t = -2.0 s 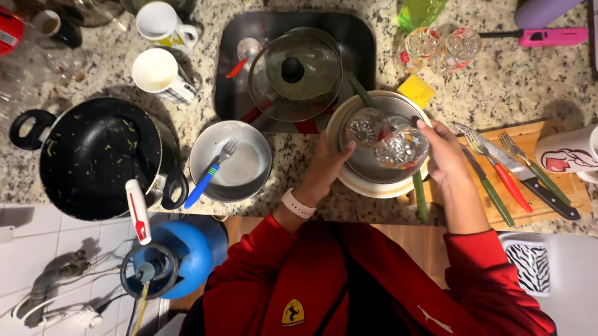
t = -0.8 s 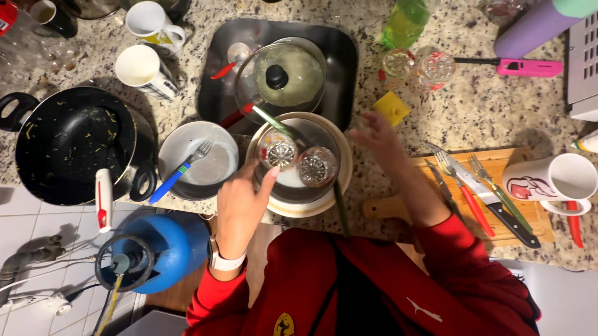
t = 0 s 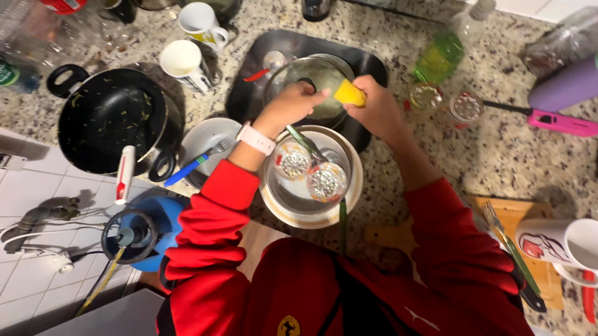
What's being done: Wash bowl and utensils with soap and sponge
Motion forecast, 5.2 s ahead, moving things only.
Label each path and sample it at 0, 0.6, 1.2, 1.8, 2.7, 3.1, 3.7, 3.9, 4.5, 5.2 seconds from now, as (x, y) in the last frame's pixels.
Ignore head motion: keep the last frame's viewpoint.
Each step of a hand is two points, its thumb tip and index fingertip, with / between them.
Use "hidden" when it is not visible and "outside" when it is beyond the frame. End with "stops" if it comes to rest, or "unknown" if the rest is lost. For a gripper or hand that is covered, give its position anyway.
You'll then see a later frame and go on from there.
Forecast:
yellow sponge: (349, 93) (317, 57) (313, 55) (316, 52) (334, 56) (330, 57) (323, 58) (318, 59) (317, 68) (245, 82)
left hand: (329, 92)/(316, 96) (305, 62)/(309, 50) (305, 61)/(305, 46) (318, 55)/(319, 48) (303, 51)/(308, 50) (317, 60)/(318, 62) (326, 63)/(321, 61) (321, 63)/(315, 62) (319, 71)/(311, 68) (244, 83)/(235, 76)
right hand: (346, 108)/(354, 85) (335, 46)/(340, 31) (331, 65)/(327, 58) (323, 57)/(321, 45) (330, 54)/(327, 58) (339, 60)/(345, 69) (324, 76)/(334, 42) (331, 77)/(335, 57) (353, 70)/(352, 64) outside

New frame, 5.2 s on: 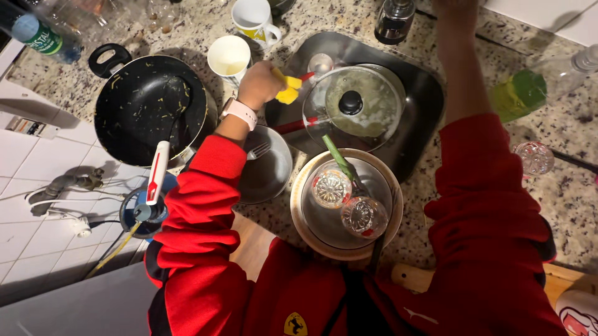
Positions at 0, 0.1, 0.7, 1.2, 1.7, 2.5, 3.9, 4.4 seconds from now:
yellow sponge: (288, 88) (287, 91) (283, 96) (293, 98) (300, 94) (244, 110) stops
small glass with red decoration: (533, 159) (533, 159) (533, 159) (533, 159) (533, 159) (533, 159) (521, 151) hidden
left hand: (285, 86)/(277, 76) (283, 90)/(273, 81) (275, 90)/(267, 89) (288, 95)/(282, 66) (300, 93)/(292, 84) (235, 104)/(242, 98) (488, 121)/(492, 88) (516, 106)/(532, 50)
right hand: (426, 9)/outside (427, 9)/outside (365, 68)/(360, 68) (359, 63)/(374, 86) (423, 16)/(419, 18) (341, 114)/(347, 115) (511, 143)/(512, 143) (509, 104)/(540, 95)

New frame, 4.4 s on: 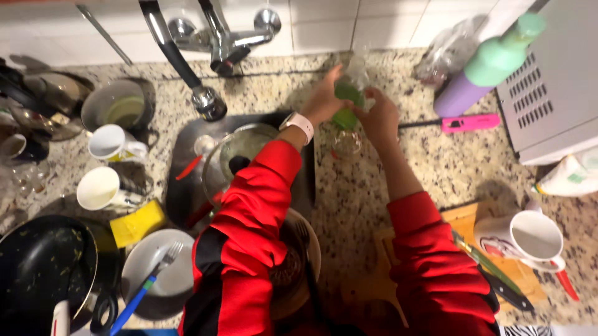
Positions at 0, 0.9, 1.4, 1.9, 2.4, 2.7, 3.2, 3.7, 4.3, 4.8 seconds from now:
green dish soap bottle: (349, 96) (303, 85) (284, 76) stops
small glass with red decoration: (347, 144) (347, 144) (347, 144) (354, 139) (349, 116) (346, 91) (344, 76) (343, 76) (342, 82) (341, 87)
small glass with red decoration: hidden hidden (386, 146) (381, 139) (383, 116) (375, 94) (368, 79) (369, 79) (368, 85) (368, 85)
pink utility lighter: (463, 123) (463, 123) (463, 123) (463, 123) (463, 123) (463, 123) (463, 123) (463, 123) (452, 118) (440, 118)
left hand: (357, 107)/(342, 67) (315, 85)/(300, 64) (293, 77)/(267, 62) (359, 172)/(353, 126) (352, 133)/(348, 116) (348, 113)/(343, 85) (347, 98)/(339, 65) (351, 95)/(339, 64) (356, 83)/(350, 58) (339, 104)/(330, 95)
right hand: (351, 108)/(367, 93) (351, 116)/(355, 96) (369, 144)/(381, 106) (367, 158)/(385, 121) (369, 133)/(389, 101) (359, 115)/(382, 87) (355, 98)/(377, 68) (355, 99)/(380, 68) (442, 133)/(444, 131) (434, 130)/(433, 131)

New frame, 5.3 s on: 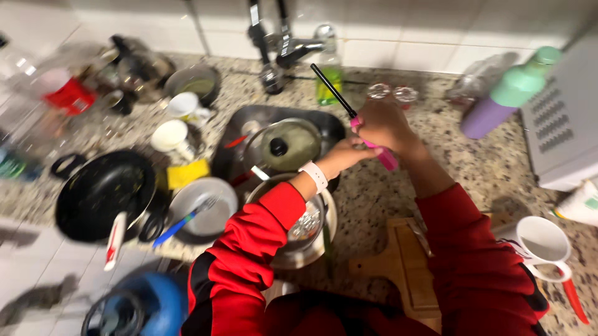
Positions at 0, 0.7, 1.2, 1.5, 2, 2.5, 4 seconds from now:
pink utility lighter: (366, 133) (187, 262) outside (250, 328) outside outside outside
left hand: (387, 149)/(369, 143) (226, 239)/(226, 247) (179, 330)/(187, 325) (279, 321)/(279, 310) outside outside outside
right hand: (358, 125)/(361, 129) (236, 260)/(243, 236) (205, 310)/(213, 287) (289, 312)/(297, 287) outside outside outside

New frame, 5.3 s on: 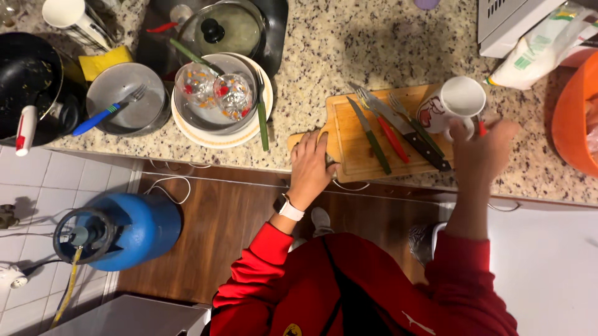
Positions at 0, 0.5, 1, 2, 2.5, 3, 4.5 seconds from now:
bunch of knives and forks: (394, 129) (382, 121) (378, 114) (238, 28) (98, 54) (62, 83) (36, 89)
left hand: (338, 165)/(325, 134) (381, 150)/(370, 134) (361, 139)/(357, 128) (157, 101)/(159, 95) (59, 87)/(58, 83) outside (165, 105)/(165, 97)
right hand: (453, 121)/(488, 129) (373, 155)/(419, 129) (389, 157)/(406, 136) (267, 61)/(274, 47) (124, 69)/(110, 42) (62, 96)/(69, 71) (260, 83)/(272, 73)

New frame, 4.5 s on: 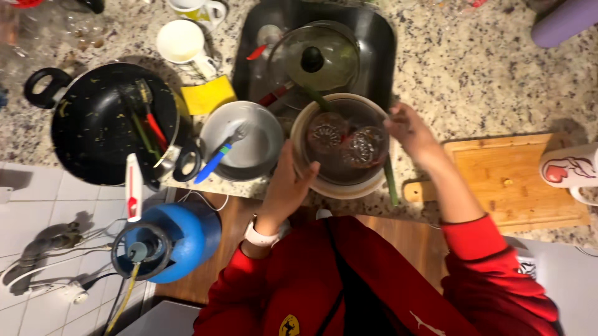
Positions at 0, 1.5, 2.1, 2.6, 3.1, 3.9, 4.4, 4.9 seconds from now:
stack of plates and bowls holding glasses: (343, 146) (403, 149) (479, 179) (498, 174) stops
gray bowl: (241, 140) (241, 140) (241, 140) (241, 140) (241, 140) (292, 102) (315, 62) (304, 24)
left hand: (317, 161)/(289, 139) (394, 151)/(352, 122) (471, 179)/(441, 148) (451, 169)/(428, 146) (299, 167)/(291, 148) (248, 134)/(248, 129) (292, 85)/(293, 79) (292, 51)/(278, 38)
right hand: (381, 124)/(389, 111) (440, 143)/(444, 135) (518, 187)/(517, 183) (590, 188)/(593, 185) (309, 145)/(311, 136) (325, 99)/(320, 78) (335, 44)/(331, 32) (341, 27)/(352, 17)

